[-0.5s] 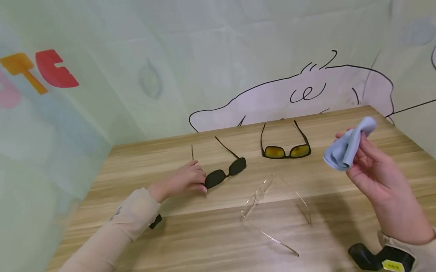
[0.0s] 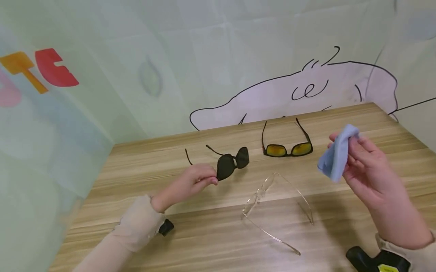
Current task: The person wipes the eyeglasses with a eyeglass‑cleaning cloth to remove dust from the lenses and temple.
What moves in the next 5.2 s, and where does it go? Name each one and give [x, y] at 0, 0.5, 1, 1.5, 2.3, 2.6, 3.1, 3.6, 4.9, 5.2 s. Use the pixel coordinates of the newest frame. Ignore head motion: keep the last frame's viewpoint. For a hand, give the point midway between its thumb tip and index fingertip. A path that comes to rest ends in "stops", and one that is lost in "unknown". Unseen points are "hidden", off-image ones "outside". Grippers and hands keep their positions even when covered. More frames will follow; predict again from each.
black sunglasses with dark lenses: [233, 162] [266, 172] [284, 159] [279, 163] [281, 156] [275, 158] [276, 157] [281, 153] [272, 161] [274, 160]
light blue cleaning cloth: [337, 155] [266, 160] [256, 169] [257, 181] [258, 165] [253, 184] [249, 177] [261, 162] [266, 170] [252, 185]
left hand: [210, 182] [235, 195] [244, 198] [241, 198] [246, 198] [238, 194] [242, 193] [245, 199] [240, 203] [239, 198]
right hand: [334, 138] [269, 159] [249, 177] [252, 187] [253, 175] [250, 190] [247, 183] [256, 174] [262, 179] [247, 195]

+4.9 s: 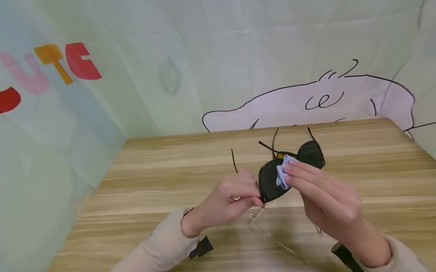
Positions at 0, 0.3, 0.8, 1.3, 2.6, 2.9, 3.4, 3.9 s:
black sunglasses with dark lenses: [290, 165] [292, 163] [293, 164] [286, 167] [283, 167] [289, 173] [285, 174] [288, 179]
light blue cleaning cloth: [284, 172] [270, 186] [271, 172] [283, 179] [298, 169] [313, 148] [303, 176] [300, 158]
left hand: [255, 203] [254, 198] [256, 201] [251, 203] [239, 196] [240, 201] [237, 199] [242, 203]
right hand: [280, 180] [265, 194] [269, 183] [277, 188] [294, 175] [303, 157] [298, 180] [295, 166]

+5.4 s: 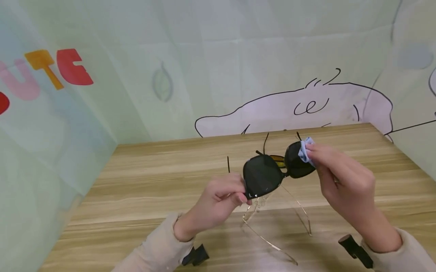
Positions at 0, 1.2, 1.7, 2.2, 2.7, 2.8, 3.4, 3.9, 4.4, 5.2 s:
black sunglasses with dark lenses: [282, 171] [282, 169] [278, 166] [279, 167] [281, 169] [278, 178] [272, 213] [256, 201] [251, 193] [258, 188]
light blue cleaning cloth: [306, 151] [291, 158] [296, 171] [298, 169] [297, 170] [301, 181] [304, 213] [328, 175] [248, 179] [234, 205]
left hand: [239, 202] [241, 197] [234, 191] [235, 187] [238, 180] [231, 179] [237, 204] [227, 170] [233, 165] [226, 163]
right hand: [299, 157] [288, 166] [293, 184] [290, 174] [291, 172] [287, 177] [278, 206] [320, 162] [241, 184] [231, 208]

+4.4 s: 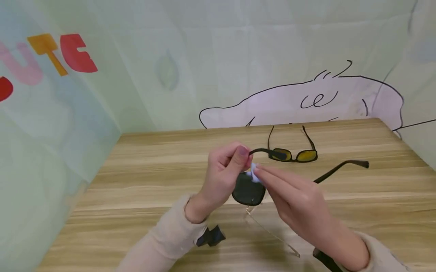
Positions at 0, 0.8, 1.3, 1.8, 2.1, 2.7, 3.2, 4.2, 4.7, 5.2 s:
black sunglasses with dark lenses: [259, 187] [266, 182] [279, 176] [278, 175] [267, 174] [277, 176] [266, 167] [261, 181] [273, 167] [255, 169]
light blue cleaning cloth: [255, 172] [241, 198] [246, 178] [240, 193] [247, 195] [239, 200] [247, 185] [239, 199] [253, 178] [265, 159]
left hand: [240, 158] [233, 155] [235, 161] [235, 159] [233, 165] [235, 168] [233, 169] [226, 163] [237, 165] [225, 158]
right hand: [248, 178] [237, 201] [241, 182] [235, 189] [243, 201] [235, 195] [241, 191] [233, 208] [241, 179] [261, 165]

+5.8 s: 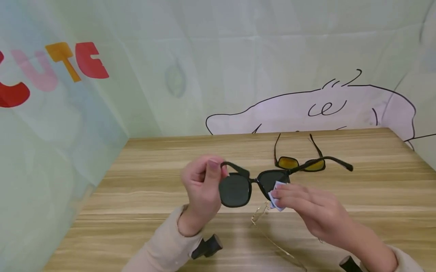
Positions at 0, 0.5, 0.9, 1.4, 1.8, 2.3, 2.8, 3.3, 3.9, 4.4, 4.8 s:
black sunglasses with dark lenses: [254, 183] [261, 185] [261, 187] [254, 183] [257, 185] [263, 183] [258, 182] [262, 182] [268, 188] [267, 193] [262, 196]
light blue cleaning cloth: [277, 196] [273, 176] [272, 180] [275, 180] [274, 183] [269, 183] [276, 187] [272, 193] [329, 210] [320, 198] [312, 186]
left hand: [215, 165] [228, 176] [223, 177] [215, 169] [219, 169] [228, 172] [222, 166] [230, 168] [238, 169] [236, 164] [231, 158]
right hand: [273, 201] [269, 179] [266, 184] [267, 188] [266, 190] [261, 186] [267, 193] [266, 192] [317, 189] unknown

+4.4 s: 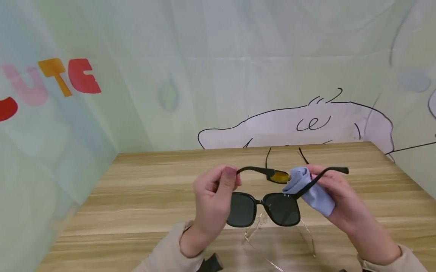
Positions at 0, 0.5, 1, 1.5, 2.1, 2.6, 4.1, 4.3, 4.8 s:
black sunglasses with dark lenses: [261, 203] [255, 207] [257, 209] [254, 220] [257, 227] [267, 219] [280, 207] [275, 192] [276, 192]
light blue cleaning cloth: [311, 207] [303, 196] [299, 198] [312, 195] [343, 189] [314, 171] [280, 182] [293, 175] [332, 157]
left hand: [230, 175] [225, 169] [227, 171] [231, 177] [235, 182] [246, 184] [266, 194] [270, 201] [268, 204]

